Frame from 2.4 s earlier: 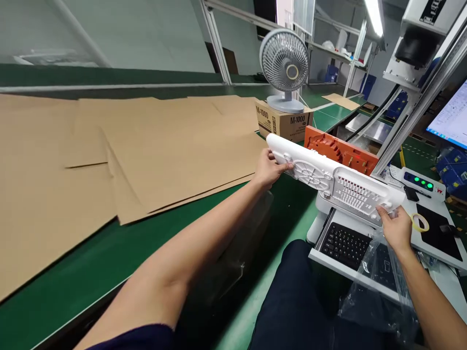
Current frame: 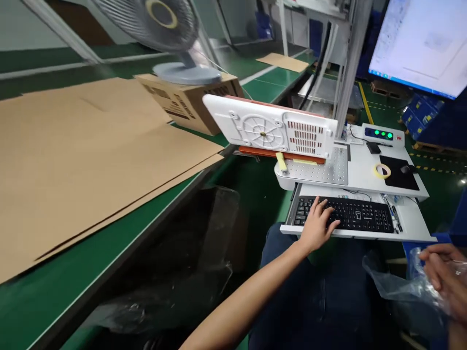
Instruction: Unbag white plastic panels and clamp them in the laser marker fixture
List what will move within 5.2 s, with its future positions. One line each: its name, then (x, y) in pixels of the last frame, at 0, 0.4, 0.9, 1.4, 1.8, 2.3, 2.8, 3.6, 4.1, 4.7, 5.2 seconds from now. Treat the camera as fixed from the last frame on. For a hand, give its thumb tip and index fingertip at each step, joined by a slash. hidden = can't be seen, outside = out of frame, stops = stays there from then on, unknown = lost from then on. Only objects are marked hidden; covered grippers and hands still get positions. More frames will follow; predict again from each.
clear plastic bag: (409, 283) (394, 318) (357, 293) (335, 275) (332, 269) (341, 263) (346, 251) (314, 254) (341, 250) (352, 217) (331, 153)
left hand: (337, 222)/(334, 211) (371, 231)/(366, 220) (345, 317)/(355, 255) (330, 272)/(334, 272) (316, 267)/(329, 253) (320, 258)/(318, 234) (332, 270)/(339, 269) (308, 250)/(319, 241) (329, 282)/(333, 254) (285, 225)/(290, 212) (225, 129)/(202, 120)
right hand: (431, 261)/(425, 256) (389, 281)/(382, 280) (341, 267)/(337, 270) (325, 250)/(328, 246) (343, 259)/(348, 237) (352, 250)/(352, 239) (357, 241)/(360, 234) (335, 260)/(339, 233) (339, 248)/(346, 238) (348, 211)/(361, 199) (323, 145)/(333, 143)

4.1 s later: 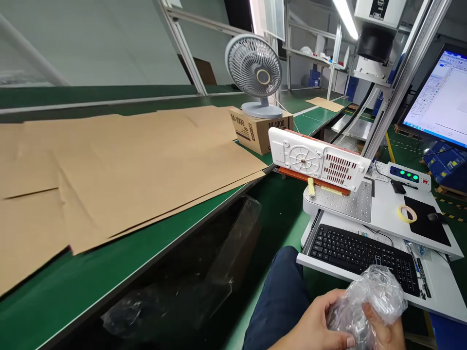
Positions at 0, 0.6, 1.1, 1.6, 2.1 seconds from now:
clear plastic bag: (367, 305) (380, 265) (361, 189) (352, 185) (352, 184)
left hand: (356, 349)/(358, 308) (316, 260)/(319, 244) (277, 157)/(263, 148) (286, 155)/(273, 147) (286, 153)/(274, 146)
right hand: (365, 301)/(369, 289) (379, 257)/(389, 244) (356, 181)/(363, 180) (348, 177)/(358, 173) (349, 176)/(360, 172)

